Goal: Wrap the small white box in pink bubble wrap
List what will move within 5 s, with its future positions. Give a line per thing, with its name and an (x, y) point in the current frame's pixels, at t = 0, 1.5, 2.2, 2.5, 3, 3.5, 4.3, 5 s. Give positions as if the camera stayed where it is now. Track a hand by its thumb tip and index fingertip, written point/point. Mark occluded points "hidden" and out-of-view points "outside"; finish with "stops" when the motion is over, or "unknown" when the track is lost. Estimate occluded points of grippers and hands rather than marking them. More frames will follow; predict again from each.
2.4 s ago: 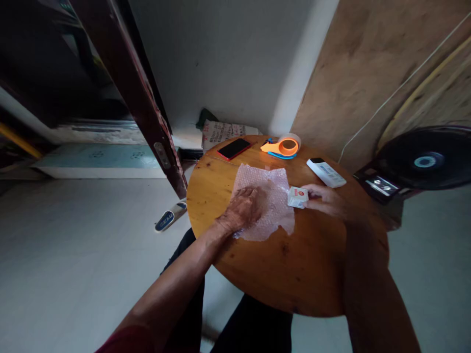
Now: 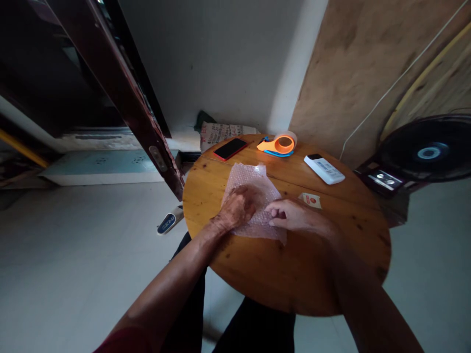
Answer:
left hand: (254, 205)/(260, 195) (258, 212)/(262, 200) (259, 211)/(262, 201) (259, 212)/(263, 202) (259, 211)/(263, 202) (259, 212)/(264, 201) (260, 214)/(262, 202) (262, 216)/(258, 213)
right hand: (272, 221)/(269, 218) (275, 215)/(279, 215) (274, 213)/(271, 209) (273, 213)/(273, 212) (274, 213)/(272, 211) (273, 213)/(272, 212) (278, 205)/(279, 202) (281, 200)/(283, 199)

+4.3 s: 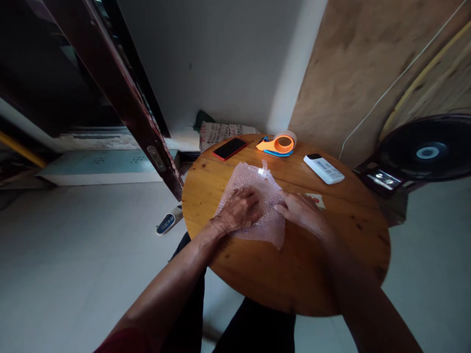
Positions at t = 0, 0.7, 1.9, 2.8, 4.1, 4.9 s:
small white box: (315, 201) (315, 201) (315, 201) (307, 200) (273, 202) (269, 203)
left hand: (260, 214)/(262, 202) (261, 216)/(258, 213) (265, 226)/(262, 200) (267, 240)/(271, 206) (266, 227)/(269, 202) (252, 202)/(257, 192)
right hand: (278, 205)/(279, 202) (281, 200)/(283, 199) (278, 228)/(274, 195) (298, 204)/(301, 184) (282, 215)/(269, 191) (270, 205)/(265, 189)

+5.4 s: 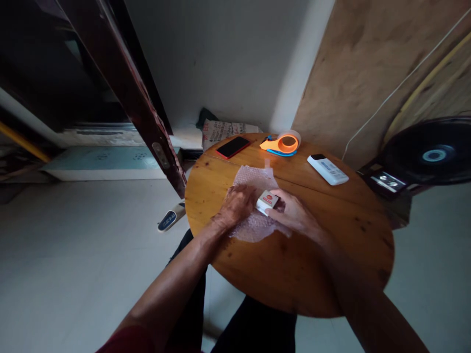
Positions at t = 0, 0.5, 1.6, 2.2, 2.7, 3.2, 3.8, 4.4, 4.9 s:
pink bubble wrap sheet: (257, 205) (259, 209) (260, 207) (261, 208) (261, 208) (264, 198) stops
left hand: (254, 197)/(257, 192) (254, 195)/(258, 189) (255, 193)/(259, 190) (239, 235)/(249, 212) (250, 231)/(258, 218) (259, 210)/(258, 209) (260, 212)/(263, 212) (262, 205)/(263, 200) (266, 206)/(260, 209)
right hand: (269, 209)/(267, 195) (268, 211)/(263, 194) (271, 219)/(269, 191) (279, 211)/(269, 192) (280, 211)/(269, 191) (281, 203)/(271, 188) (263, 208)/(261, 195) (277, 208)/(269, 189) (279, 206)/(277, 211)

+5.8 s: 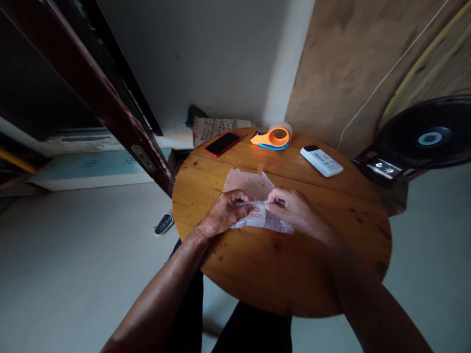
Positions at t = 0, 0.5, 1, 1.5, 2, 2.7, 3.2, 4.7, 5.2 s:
pink bubble wrap sheet: (255, 201) (250, 199) (246, 202) (247, 202) (253, 201) (261, 200) (267, 203) (260, 200) (257, 200)
left hand: (256, 207)/(250, 209) (256, 206)/(251, 206) (221, 204)/(219, 201) (235, 209)/(227, 208) (243, 207)/(239, 210) (260, 216)/(261, 211) (257, 218)/(260, 210) stops
right hand: (269, 206)/(271, 209) (257, 213)/(256, 213) (256, 214)/(256, 213) (257, 214)/(257, 214) (256, 215)/(256, 213) (266, 212)/(262, 208) (277, 208)/(278, 204) (266, 199)/(267, 194) (264, 210)/(258, 192)

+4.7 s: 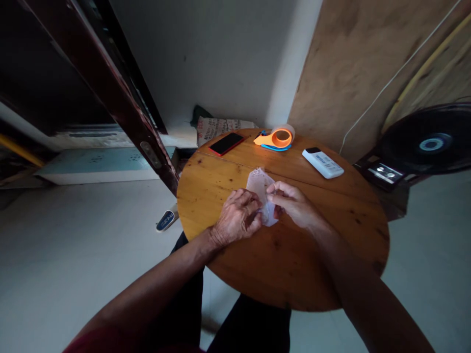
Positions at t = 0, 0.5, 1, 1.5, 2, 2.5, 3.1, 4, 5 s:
right hand: (268, 196)/(269, 192) (265, 206)/(260, 190) (266, 209)/(259, 186) (268, 205)/(259, 185) (265, 210)/(259, 201) (266, 213)/(254, 198) (271, 195)/(267, 192) (267, 199)/(262, 196) (266, 202)/(260, 200)

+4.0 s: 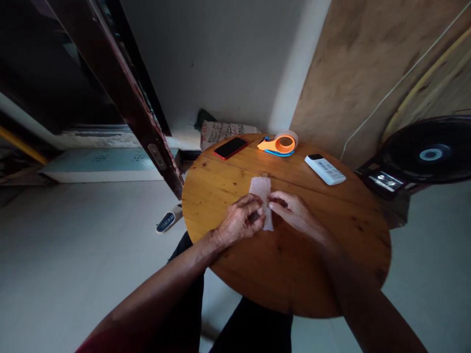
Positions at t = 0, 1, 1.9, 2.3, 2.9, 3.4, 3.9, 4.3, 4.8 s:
right hand: (271, 204)/(266, 200) (271, 207)/(264, 204) (270, 208)/(265, 208) (271, 205)/(266, 201) (271, 204)/(264, 201) (271, 203)/(265, 206) (272, 204)/(266, 205) (271, 203)/(266, 206) (271, 204)/(268, 210)

